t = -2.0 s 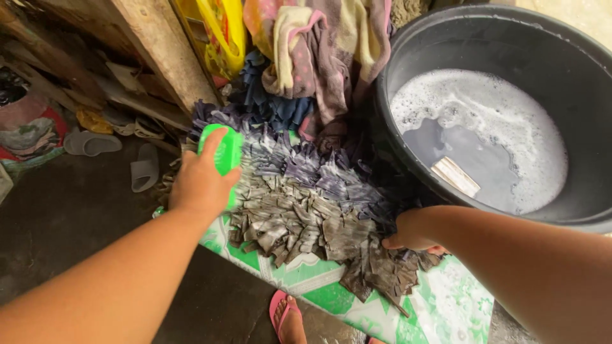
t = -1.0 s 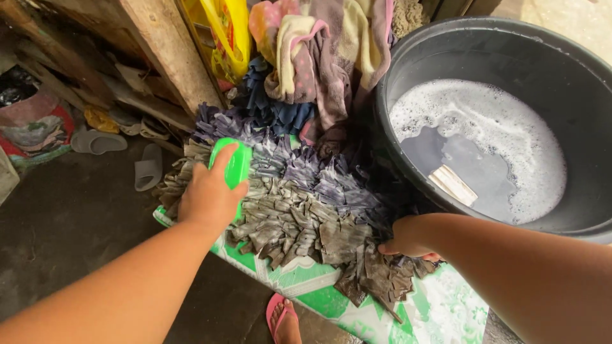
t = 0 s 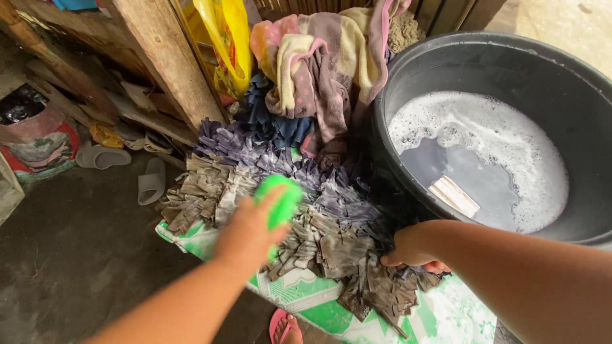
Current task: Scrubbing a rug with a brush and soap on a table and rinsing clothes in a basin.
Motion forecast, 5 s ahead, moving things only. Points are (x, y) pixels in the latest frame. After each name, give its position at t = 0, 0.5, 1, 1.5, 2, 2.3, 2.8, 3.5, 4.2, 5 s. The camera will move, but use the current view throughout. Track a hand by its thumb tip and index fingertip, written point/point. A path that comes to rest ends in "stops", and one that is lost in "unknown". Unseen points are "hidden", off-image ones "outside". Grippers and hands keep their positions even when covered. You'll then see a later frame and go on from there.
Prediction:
green scrub brush: (277, 205) (317, 213) (335, 217) (332, 205) (277, 176) (268, 194) (291, 203) (240, 184) (237, 163) (302, 191)
shaggy rag rug with gray backing: (311, 218) (302, 209) (298, 208) (293, 207) (308, 215) (308, 216) (309, 219) (306, 215) (309, 215) (309, 219)
left hand: (285, 229)/(283, 187) (321, 245)/(328, 201) (343, 249)/(352, 201) (340, 238)/(339, 189) (291, 199)/(278, 153) (278, 215)/(272, 174) (296, 232)/(298, 186) (257, 198)/(240, 159) (257, 183)/(238, 142) (301, 225)/(312, 181)

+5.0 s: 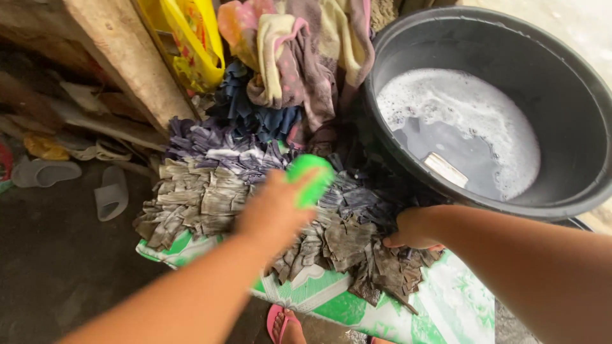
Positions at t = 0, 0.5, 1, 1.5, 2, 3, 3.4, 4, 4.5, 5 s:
green scrub brush: (308, 183) (292, 186) (360, 212) (355, 192) (344, 194) (246, 167) (221, 173) (191, 166) (200, 164) (325, 177)
shaggy rag rug with gray backing: (311, 210) (306, 208) (291, 203) (291, 195) (292, 193) (303, 206) (302, 209) (298, 208) (297, 208) (254, 221)
left hand: (311, 217)/(316, 170) (295, 216)/(299, 172) (360, 248)/(376, 202) (363, 227)/(356, 180) (358, 223)/(341, 183) (263, 199)/(255, 157) (233, 197)/(230, 154) (205, 186)/(199, 146) (214, 183)/(207, 143) (312, 148)/(313, 153)
right hand: (384, 245)/(422, 246) (381, 245)/(412, 235) (378, 246)/(404, 239) (388, 237)/(385, 232) (413, 226)/(375, 231) (352, 255)/(394, 221) (349, 259)/(391, 234) (348, 260)/(384, 241) (347, 257)/(386, 232) (324, 152)/(302, 162)

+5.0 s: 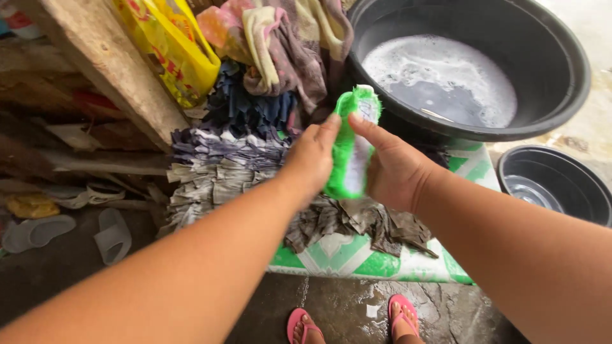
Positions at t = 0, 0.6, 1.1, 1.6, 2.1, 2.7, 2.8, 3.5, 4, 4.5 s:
green scrub brush: (352, 143) (368, 125) (380, 186) (382, 167) (390, 205) (340, 174) (277, 180) (270, 205) (251, 203) (237, 206)
shaggy rag rug with gray backing: (301, 196) (300, 209) (308, 210) (296, 185) (286, 208) (291, 228) (302, 232) (308, 217) stops
left hand: (331, 122)/(328, 131) (294, 209)/(314, 199) (246, 161)/(206, 163) (172, 132)/(187, 137) (219, 217)/(217, 225) (226, 235)/(230, 181) (228, 238)/(232, 180) (225, 221)/(214, 205) (224, 219)/(211, 202) (222, 216)/(215, 203)
right hand: (354, 114)/(331, 133) (343, 159)/(381, 120) (374, 193)/(376, 155) (378, 196)/(387, 165) (395, 243)/(407, 221) (322, 205)/(326, 173) (259, 211)/(261, 175) (259, 223)/(255, 195) (239, 220)/(239, 195) (231, 227)/(229, 202)

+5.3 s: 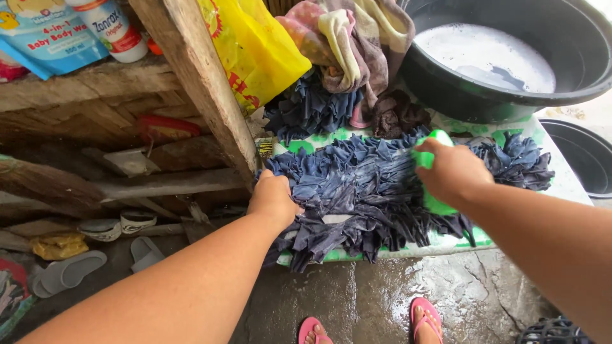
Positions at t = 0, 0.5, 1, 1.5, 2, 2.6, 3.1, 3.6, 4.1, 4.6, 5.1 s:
green scrub brush: (436, 172) (431, 174) (426, 182) (323, 197) (316, 186) (390, 168) (403, 174) (429, 183) (425, 182) (459, 190) (467, 154)
shaggy rag rug with gray backing: (397, 191) (397, 193) (397, 191) (411, 189) (407, 186) (394, 192) (397, 193) (395, 195) (394, 192) (392, 190) (385, 115)
left hand: (302, 213)/(286, 201) (292, 181)/(276, 183) (302, 157)/(294, 142) (294, 215)/(296, 207) (278, 200)/(274, 196) (272, 192)/(269, 187) (277, 188)/(271, 184) (267, 173)/(265, 169) (289, 167)/(288, 156) (330, 226)/(314, 221) (299, 107)/(284, 85)
right hand: (409, 175)/(408, 152) (413, 175)/(416, 152) (409, 193)/(412, 160) (318, 222)/(303, 194) (312, 201)/(298, 174) (374, 178)/(369, 155) (386, 179)/(382, 159) (412, 186)/(410, 165) (406, 180)/(406, 154) (465, 178)/(477, 170) (480, 148)/(478, 131)

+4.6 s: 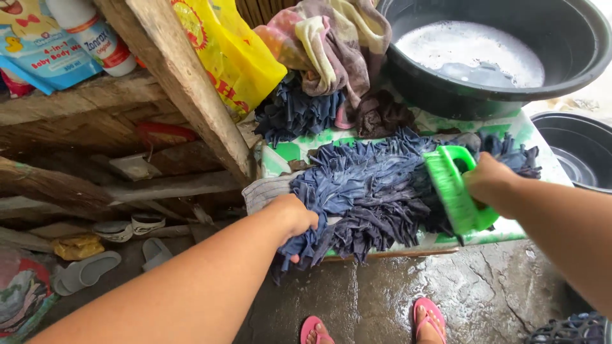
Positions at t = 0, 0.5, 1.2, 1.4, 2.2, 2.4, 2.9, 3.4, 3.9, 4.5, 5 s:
green scrub brush: (459, 189) (459, 153) (455, 190) (430, 163) (397, 199) (387, 168) (427, 159) (429, 158) (411, 150) (408, 143) (338, 185)
shaggy rag rug with gray backing: (387, 191) (372, 119) (376, 183) (373, 187) (362, 190) (369, 188) (377, 183) (378, 183) (373, 181) (377, 175) (385, 180)
left hand: (323, 227)/(309, 223) (286, 116)/(273, 96) (337, 197)/(334, 168) (341, 231)/(356, 233) (297, 167)/(283, 177) (294, 171)/(282, 182) (283, 169)/(274, 176) (275, 164)/(263, 171) (264, 162)/(262, 169) (262, 139)/(260, 146) (268, 176)/(258, 180)
right hand: (464, 177)/(478, 169) (473, 147)/(470, 130) (463, 175)/(472, 162) (429, 167)/(442, 133) (396, 204)/(379, 160) (381, 169)/(383, 119) (405, 158)/(404, 139) (406, 158)/(405, 138) (394, 153)/(389, 128) (392, 147)/(395, 119) (325, 201)/(315, 172)

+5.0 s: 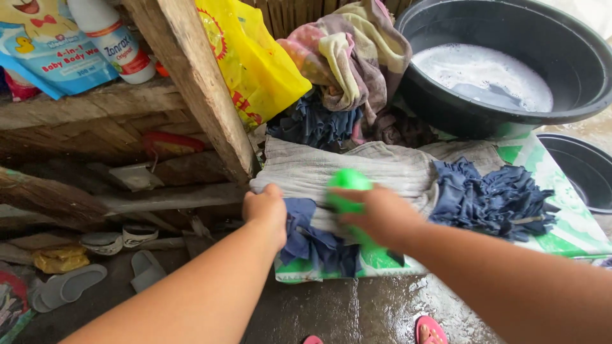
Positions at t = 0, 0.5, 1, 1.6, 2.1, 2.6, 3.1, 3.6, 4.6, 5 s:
green scrub brush: (354, 201) (337, 217) (512, 182) (474, 170) (466, 158) (388, 158) (420, 170) (434, 175) (488, 180) (465, 196)
shaggy rag rug with gray backing: (397, 196) (398, 204) (381, 195) (389, 189) (384, 186) (361, 180) (362, 185) (363, 187) (357, 181) (364, 196)
left hand: (276, 189)/(264, 192) (279, 190)/(269, 192) (385, 186)/(378, 171) (440, 214)/(452, 203) (350, 147)/(342, 148) (364, 237)/(358, 210) (358, 238)/(357, 221) (355, 238)/(356, 221) (413, 233)/(395, 178) (413, 243)/(417, 215)
right hand: (341, 218)/(330, 187) (328, 241)/(307, 206) (508, 166)/(512, 144) (476, 165)/(473, 171) (480, 146)/(484, 132) (385, 182)/(374, 152) (411, 184)/(434, 169) (421, 186)/(436, 174) (473, 180)/(467, 157) (449, 200)/(442, 178)

